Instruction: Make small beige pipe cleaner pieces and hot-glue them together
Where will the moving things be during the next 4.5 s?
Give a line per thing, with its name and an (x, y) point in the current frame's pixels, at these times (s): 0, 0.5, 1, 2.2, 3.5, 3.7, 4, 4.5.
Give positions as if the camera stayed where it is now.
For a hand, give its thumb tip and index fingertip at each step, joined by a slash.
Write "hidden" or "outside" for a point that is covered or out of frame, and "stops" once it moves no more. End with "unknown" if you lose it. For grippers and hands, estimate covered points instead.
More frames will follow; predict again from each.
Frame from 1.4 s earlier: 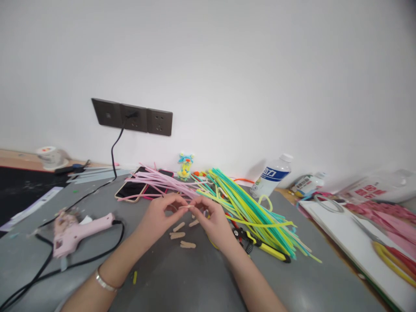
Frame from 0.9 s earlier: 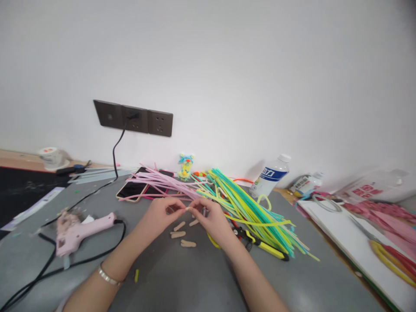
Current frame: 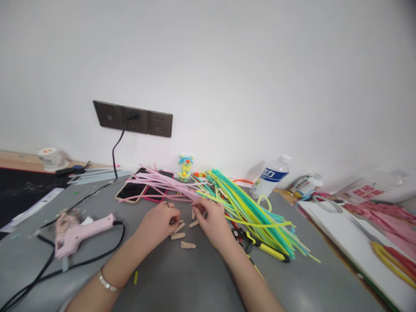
small beige pipe cleaner piece: (182, 218) (179, 222) (179, 221) (187, 215) (187, 211) (188, 212) (188, 210) (185, 207)
left hand: (175, 222)/(176, 228) (182, 227)/(182, 224) (174, 222)/(181, 221) (190, 219)/(183, 221) (190, 212)/(187, 221) (192, 215)/(188, 224) (191, 214)/(188, 216) (190, 213)/(184, 213)
right hand: (196, 210)/(192, 209) (191, 216)/(194, 217) (190, 221)/(190, 220) (188, 211)/(189, 216) (186, 209)/(189, 213) (187, 209)/(190, 214) (186, 207)/(189, 212) (101, 231)/(98, 220)

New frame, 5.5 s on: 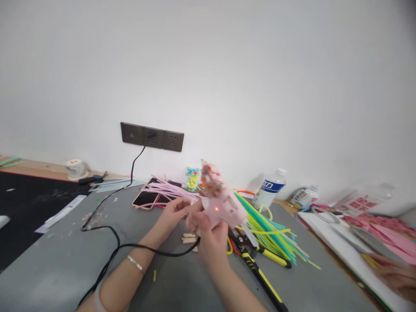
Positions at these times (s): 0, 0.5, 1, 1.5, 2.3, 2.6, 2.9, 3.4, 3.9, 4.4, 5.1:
pink hot glue gun: (220, 203) (228, 206) (225, 205) (225, 203) (228, 203) (226, 202) (227, 202) (228, 205) (220, 209) (226, 205) (229, 201)
small beige pipe cleaner piece: (189, 205) (186, 200) (202, 215) (202, 217) hidden hidden hidden (204, 215) stops
left hand: (196, 205)/(195, 208) (187, 197)/(184, 201) (203, 217)/(199, 218) (203, 220)/(202, 216) (201, 220)/(204, 223) (203, 225)/(206, 230) (201, 222)/(206, 226) (206, 218)/(201, 217) (205, 219)/(197, 226) (204, 220)/(198, 220) (199, 217)/(200, 217)
right hand: (198, 209)/(194, 222) (224, 218)/(212, 220) (208, 215)/(210, 212) (207, 216)/(209, 211) (209, 214)/(212, 205) (208, 214)/(211, 207) (209, 214)/(211, 209) (209, 213)/(212, 217) (206, 218)/(209, 210) (208, 216)/(211, 219) (210, 214)/(217, 220)

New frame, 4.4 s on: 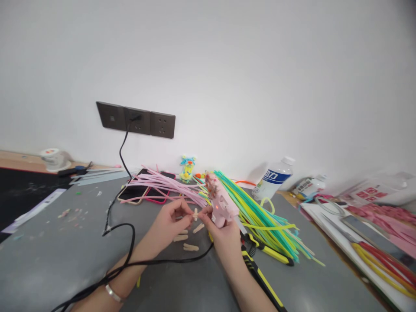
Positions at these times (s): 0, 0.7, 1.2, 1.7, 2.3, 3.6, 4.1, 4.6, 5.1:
pink hot glue gun: (221, 201) (225, 196) (224, 197) (234, 197) (213, 204) stops
small beige pipe cleaner piece: (195, 216) (196, 213) (197, 214) (185, 196) (176, 189) stops
left hand: (195, 217)/(189, 217) (190, 215)/(191, 215) (189, 213)/(191, 216) (176, 197)/(178, 201) (171, 190)/(171, 194) stops
right hand: (200, 212)/(203, 216) (203, 210)/(211, 217) (203, 209)/(211, 215) (230, 202)/(218, 207) (212, 210)/(198, 218) (208, 212)/(195, 220) stops

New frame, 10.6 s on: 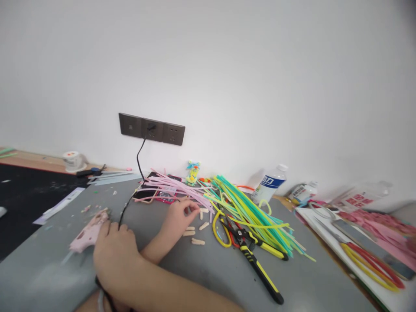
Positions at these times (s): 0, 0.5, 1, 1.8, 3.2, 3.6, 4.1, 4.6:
small beige pipe cleaner piece: (204, 210) (197, 200) (198, 198) (202, 206) stops
small beige pipe cleaner piece: (204, 225) (204, 225) (203, 226) (208, 201) (203, 206) stops
left hand: (196, 210)/(198, 213) (192, 200)/(193, 203) (191, 198)/(191, 200) (195, 205)/(196, 208) (197, 205)/(197, 208) stops
right hand: (102, 242)/(106, 224) (153, 247)/(150, 251) (205, 228)/(204, 226) (209, 200)/(210, 205) (207, 204)/(209, 207) stops

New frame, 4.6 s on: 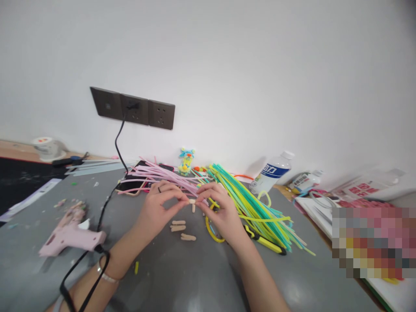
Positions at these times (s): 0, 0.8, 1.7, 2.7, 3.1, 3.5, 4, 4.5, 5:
small beige pipe cleaner piece: (193, 201) (199, 205) (199, 206) (197, 205) (195, 205) (195, 206) (195, 207) stops
left hand: (188, 197)/(186, 203) (186, 200)/(187, 206) (186, 202)/(189, 207) (190, 206)/(190, 197) (193, 207)/(189, 201) (191, 204)/(189, 203) (190, 205)/(191, 206) (187, 205)/(187, 208) (185, 207)/(188, 209)
right hand: (197, 201)/(196, 205) (199, 208)/(197, 196) (199, 205)/(195, 201) (196, 205)/(198, 201) (194, 205)/(197, 204) (194, 205)/(198, 207) (193, 207)/(198, 209) (193, 209)/(197, 210) (197, 209)/(197, 211)

